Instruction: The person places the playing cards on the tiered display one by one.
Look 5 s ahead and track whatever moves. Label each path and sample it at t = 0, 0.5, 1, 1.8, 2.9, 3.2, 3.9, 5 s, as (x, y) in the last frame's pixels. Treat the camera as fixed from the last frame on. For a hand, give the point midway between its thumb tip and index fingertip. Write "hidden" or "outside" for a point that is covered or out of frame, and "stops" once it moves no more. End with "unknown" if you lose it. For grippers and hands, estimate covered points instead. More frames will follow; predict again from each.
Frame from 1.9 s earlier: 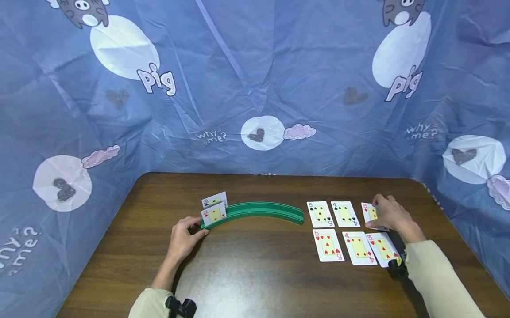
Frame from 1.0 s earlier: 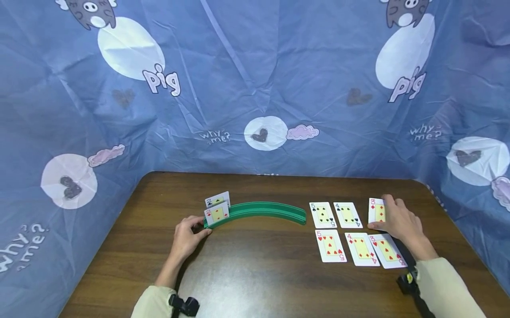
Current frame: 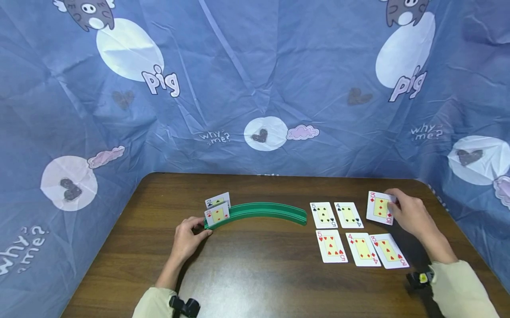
three of diamonds playing card: (381, 208) (356, 198) (329, 190) (285, 188) (251, 191) (246, 193) (244, 197) (243, 198)
right hand: (378, 196) (356, 188) (329, 182) (287, 179) (254, 183) (249, 184) (246, 189) (274, 185)

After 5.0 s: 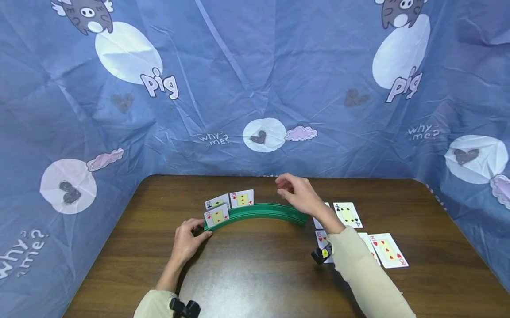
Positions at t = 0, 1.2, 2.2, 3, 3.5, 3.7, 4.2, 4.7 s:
right hand: (273, 186) (349, 193) (375, 238) (374, 253) (374, 253) (374, 252) (375, 242) (380, 243)

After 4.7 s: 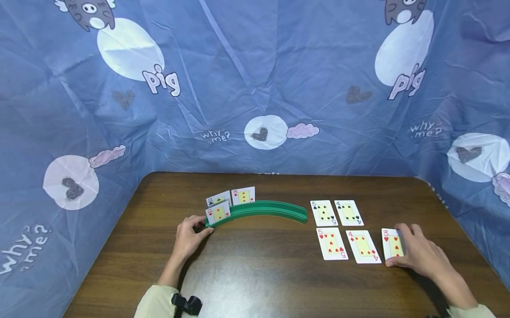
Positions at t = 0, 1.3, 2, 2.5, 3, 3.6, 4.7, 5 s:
three of hearts playing card: (396, 246) (395, 226) (359, 206) (319, 191) (287, 188) (261, 190) (245, 203) (245, 204)
right hand: (380, 241) (392, 214) (357, 196) (320, 183) (288, 179) (262, 180) (245, 194) (245, 196)

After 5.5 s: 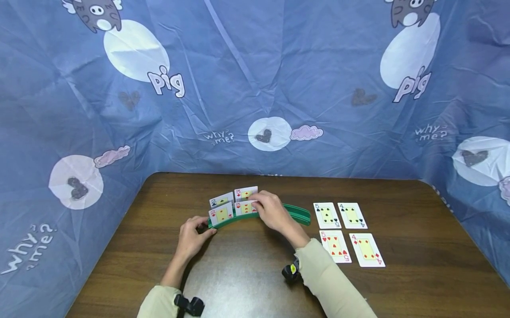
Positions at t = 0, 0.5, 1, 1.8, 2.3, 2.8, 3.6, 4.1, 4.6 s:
right hand: (248, 199) (252, 195) (267, 186) (310, 176) (330, 181) (341, 193) (340, 217) stops

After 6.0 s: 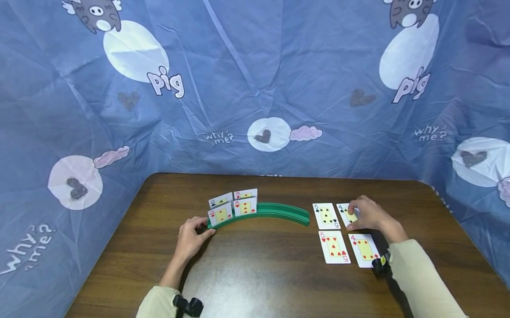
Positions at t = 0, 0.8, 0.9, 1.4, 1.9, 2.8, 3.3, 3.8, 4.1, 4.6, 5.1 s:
four of spades playing card: (351, 215) (351, 215) (351, 215) (350, 215) (353, 213) (360, 214) (364, 210) (351, 197) (337, 191) (311, 185) (290, 188)
right hand: (342, 220) (342, 220) (342, 220) (341, 220) (341, 208) (356, 203) (362, 199) (350, 188) (336, 183) (311, 177) (289, 180)

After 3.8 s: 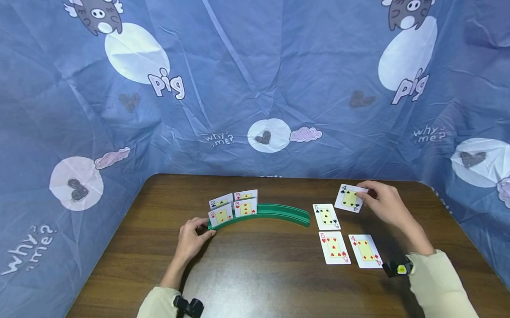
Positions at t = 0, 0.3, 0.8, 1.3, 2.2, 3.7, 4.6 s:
four of spades playing card: (351, 198) (337, 192) (311, 186) (290, 189) (273, 194) (270, 198) (270, 198)
right hand: (350, 189) (336, 183) (311, 177) (289, 180) (272, 185) (280, 187) (317, 189)

